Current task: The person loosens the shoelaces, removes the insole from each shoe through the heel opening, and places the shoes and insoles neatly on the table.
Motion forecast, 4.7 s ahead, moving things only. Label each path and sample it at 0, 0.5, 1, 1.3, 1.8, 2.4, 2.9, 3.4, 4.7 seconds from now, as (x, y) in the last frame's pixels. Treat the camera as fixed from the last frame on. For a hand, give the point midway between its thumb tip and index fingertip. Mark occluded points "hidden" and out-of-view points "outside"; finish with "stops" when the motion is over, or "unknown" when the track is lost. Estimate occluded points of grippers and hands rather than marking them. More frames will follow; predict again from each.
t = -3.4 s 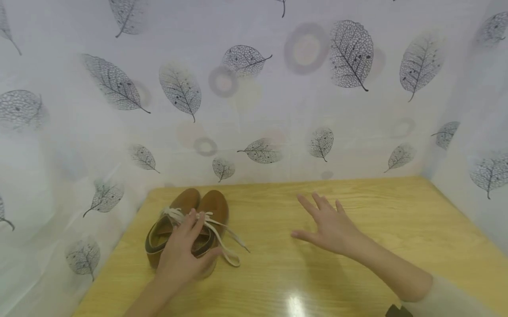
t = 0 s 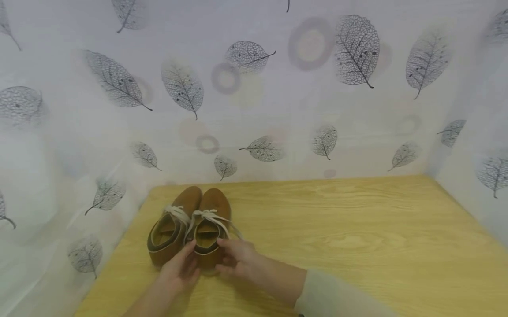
brown leather shoe: (211, 229) (215, 227) (217, 227) (221, 228) (227, 228) (229, 228) (231, 230) (237, 240) (255, 255)
white shoelace: (210, 217) (211, 215) (213, 214) (215, 215) (221, 214) (223, 215) (226, 216) (232, 226) (249, 249)
left hand: (194, 242) (200, 242) (206, 241) (210, 242) (225, 241) (216, 231) (215, 215) (233, 225) (253, 255)
right hand: (218, 241) (217, 238) (222, 240) (226, 240) (238, 235) (247, 235) (246, 239) (258, 243) (292, 245)

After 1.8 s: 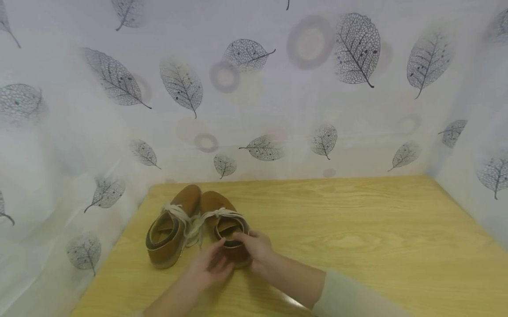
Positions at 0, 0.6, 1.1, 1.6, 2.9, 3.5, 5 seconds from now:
brown leather shoe: (225, 227) (228, 228) (230, 229) (235, 239) (253, 255) (265, 256) (287, 255)
white shoelace: (220, 213) (221, 214) (225, 215) (231, 225) (247, 249) (257, 252) (279, 249)
left hand: (223, 240) (215, 230) (214, 214) (232, 224) (251, 255) (253, 255) (269, 258)
right hand: (237, 234) (246, 234) (244, 238) (256, 242) (290, 244) (307, 245) (333, 247)

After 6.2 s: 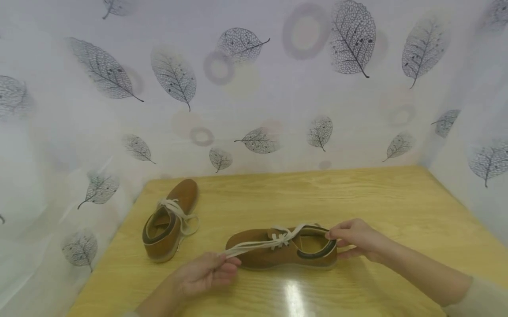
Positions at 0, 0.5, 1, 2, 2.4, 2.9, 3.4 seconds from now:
white shoelace: (262, 244) (260, 243) (263, 245) (269, 236) (264, 234) stops
left hand: (231, 260) (232, 266) (250, 289) (223, 218) (205, 212) (218, 216) (181, 213)

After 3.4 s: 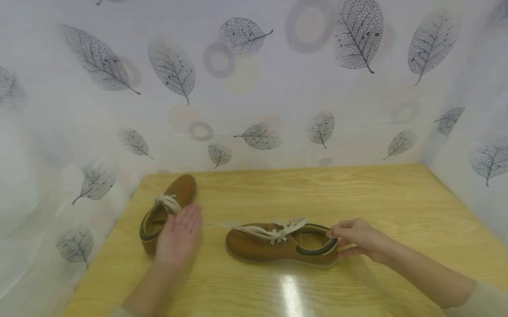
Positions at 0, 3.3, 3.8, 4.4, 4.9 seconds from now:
brown leather shoe: (283, 245) (306, 240) stops
white shoelace: (264, 232) hidden (269, 251) stops
right hand: (329, 237) (353, 228) stops

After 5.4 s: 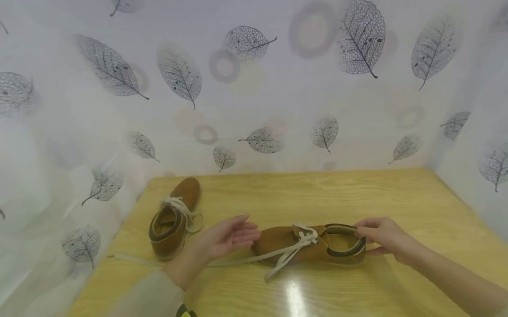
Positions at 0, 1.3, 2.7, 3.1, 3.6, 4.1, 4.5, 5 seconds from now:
white shoelace: (274, 254) (295, 246) (297, 230) (290, 226) (268, 241) (255, 231) (245, 215) (237, 220)
left hand: (252, 222) (316, 225) (284, 185) (262, 173) (231, 170) (190, 170) (159, 178) (130, 195)

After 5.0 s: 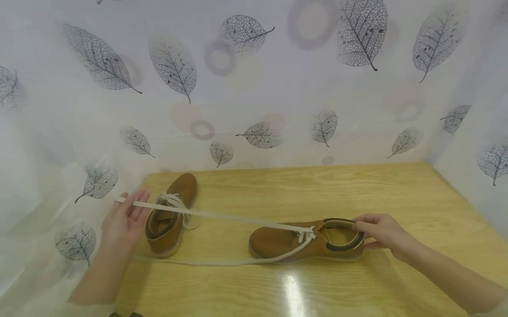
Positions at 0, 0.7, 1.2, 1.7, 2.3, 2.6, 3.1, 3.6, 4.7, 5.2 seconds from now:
white shoelace: (234, 220) (233, 233) (233, 241) (235, 244) (235, 244) (235, 244) (235, 244) (235, 244) (235, 244) (234, 239)

